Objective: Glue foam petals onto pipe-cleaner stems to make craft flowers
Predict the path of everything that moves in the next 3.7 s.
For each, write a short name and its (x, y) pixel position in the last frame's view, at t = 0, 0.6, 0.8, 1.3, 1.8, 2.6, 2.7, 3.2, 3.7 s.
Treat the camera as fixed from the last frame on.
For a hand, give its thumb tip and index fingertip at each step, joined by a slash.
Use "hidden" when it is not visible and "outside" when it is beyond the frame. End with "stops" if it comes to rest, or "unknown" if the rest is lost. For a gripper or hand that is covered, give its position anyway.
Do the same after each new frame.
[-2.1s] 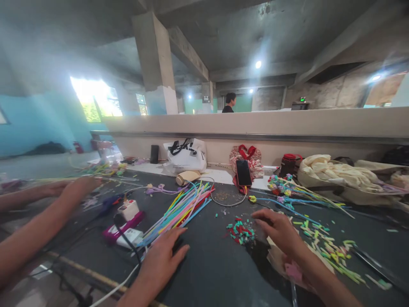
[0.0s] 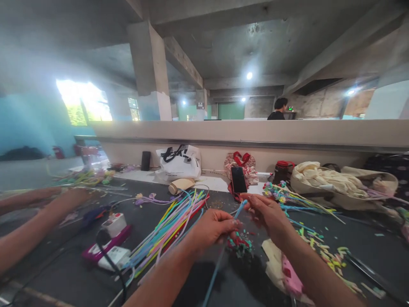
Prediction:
light blue pipe cleaner: (220, 256) (227, 272) (216, 276) (207, 267) (204, 269) (203, 268) (204, 266) (204, 263) (206, 259)
left hand: (239, 222)/(239, 233) (240, 227)/(239, 223) (238, 226)/(238, 226) (222, 222)/(221, 218) (225, 225)/(224, 219) stops
right hand: (251, 198)/(243, 199) (239, 218)/(238, 221) (239, 220)/(237, 221) (246, 220)/(249, 230) (243, 240)/(239, 238) (256, 231)/(253, 234) (260, 231)/(256, 235) (250, 241)/(247, 242) (259, 230)/(254, 233)

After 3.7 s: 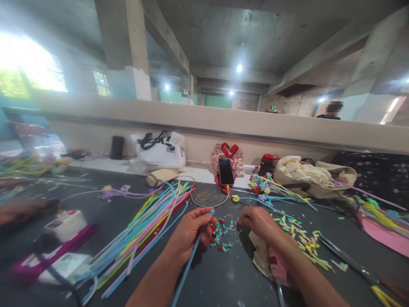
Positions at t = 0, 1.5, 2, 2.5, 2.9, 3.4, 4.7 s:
light blue pipe cleaner: (191, 258) (191, 248) (189, 242) (187, 244) (190, 248) (197, 252) (206, 252)
left hand: (214, 217)/(212, 213) (208, 214)/(207, 208) (202, 209)/(202, 205) (202, 208)/(202, 204) (207, 211)/(206, 207) (216, 219)/(214, 215) (224, 224)/(220, 220)
right hand: (247, 221)/(241, 224) (234, 195)/(228, 194) (217, 193)/(218, 189) (214, 191)/(214, 187) (230, 218)/(230, 220) (228, 228)/(223, 219) (231, 223)/(227, 224)

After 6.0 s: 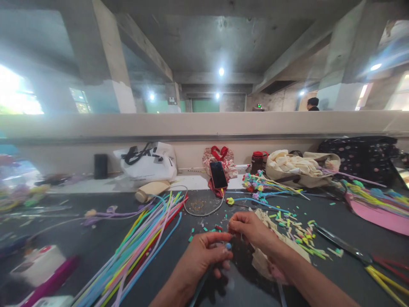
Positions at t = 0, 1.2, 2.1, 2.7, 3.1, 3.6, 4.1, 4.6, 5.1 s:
light blue pipe cleaner: (206, 275) (192, 271) (195, 269) (200, 271) (193, 271) (193, 274) (193, 267) (207, 273) (202, 270)
left hand: (231, 253)/(231, 240) (215, 230)/(214, 230) (214, 230)/(214, 226) (218, 230)/(216, 227) (212, 230)/(211, 225) (214, 229)/(213, 231) (213, 226)/(211, 220) (234, 247)/(233, 247) (226, 240)/(222, 238)
right hand: (230, 227)/(231, 233) (239, 224)/(237, 227) (237, 216)/(234, 220) (229, 230)/(234, 241) (235, 225)/(229, 226) (227, 231)/(227, 236) (238, 210)/(234, 216) (231, 216)/(227, 219) (236, 222)/(231, 217)

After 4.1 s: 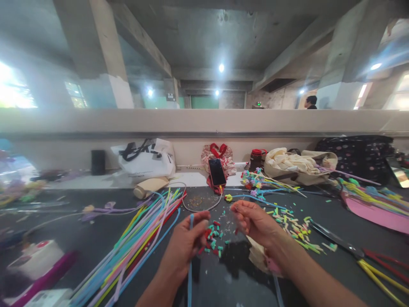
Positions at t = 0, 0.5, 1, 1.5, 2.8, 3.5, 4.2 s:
light blue pipe cleaner: (190, 260) (205, 266) (200, 263) (197, 260) (189, 255) (195, 260) (197, 263)
left hand: (211, 221)/(209, 216) (231, 241)/(230, 242) (224, 235)/(220, 233) (221, 227)/(217, 230) (206, 218)/(203, 220) (217, 226)/(214, 218) (221, 230)/(216, 234)
right hand: (235, 206)/(232, 211) (229, 212)/(225, 214) (233, 218)/(229, 213) (232, 213)/(226, 214) (237, 206)/(227, 217) (230, 217)/(226, 218) (227, 220)/(219, 220)

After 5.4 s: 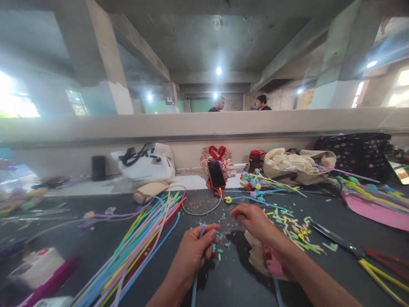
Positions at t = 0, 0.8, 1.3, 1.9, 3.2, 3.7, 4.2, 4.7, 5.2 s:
light blue pipe cleaner: (197, 267) (196, 266) (189, 266) (197, 268) (202, 272) (203, 271) (208, 270) (250, 273) (248, 266)
pink hot glue gun: (274, 263) (274, 263) (274, 263) (274, 263) (274, 263) (274, 263) (278, 260) (279, 256) (323, 226)
left hand: (219, 230)/(220, 228) (220, 232)/(219, 224) (206, 223)/(204, 219) (213, 229)/(213, 223) (226, 255)/(225, 258) (224, 231)/(223, 234) (224, 234)/(222, 241) (269, 249)/(265, 256) (267, 246)/(262, 254)
right hand: (238, 217)/(230, 219) (222, 249)/(214, 215) (238, 212)/(236, 218) (219, 236)/(219, 246) (221, 235)/(215, 233) (226, 224)/(224, 228) (270, 230)/(277, 241) (298, 270)/(280, 251) (330, 233)/(314, 222)

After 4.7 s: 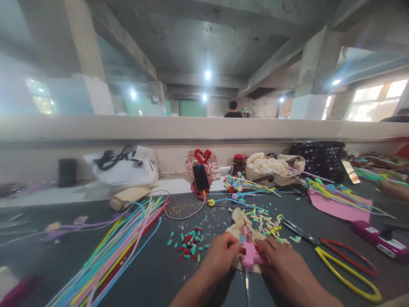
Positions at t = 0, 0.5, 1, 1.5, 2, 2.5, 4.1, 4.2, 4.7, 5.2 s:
light blue pipe cleaner: (225, 269) (224, 264) (215, 254) (195, 250) (199, 252) (191, 252) (189, 254) (189, 254) (180, 262) (175, 273)
pink hot glue gun: (250, 251) (281, 221) (283, 210) (246, 203) (239, 216) (237, 217) (234, 220) (238, 216) (244, 237) (239, 251)
left hand: (243, 246)/(240, 253) (241, 244)/(238, 251) (229, 230)/(227, 234) (204, 219)/(203, 223) (204, 220)/(204, 226) (204, 223)/(202, 228) (203, 224)/(202, 229) (204, 224)/(202, 229) (200, 219)/(198, 224) (198, 217)/(196, 222)
right hand: (267, 262)/(254, 247) (291, 227)/(281, 219) (291, 219)/(280, 212) (247, 205)/(241, 213) (238, 215)/(231, 230) (236, 223)/(234, 238) (231, 227)/(238, 242) (234, 224)/(239, 240) (253, 242)/(239, 222) (251, 245)/(240, 241)

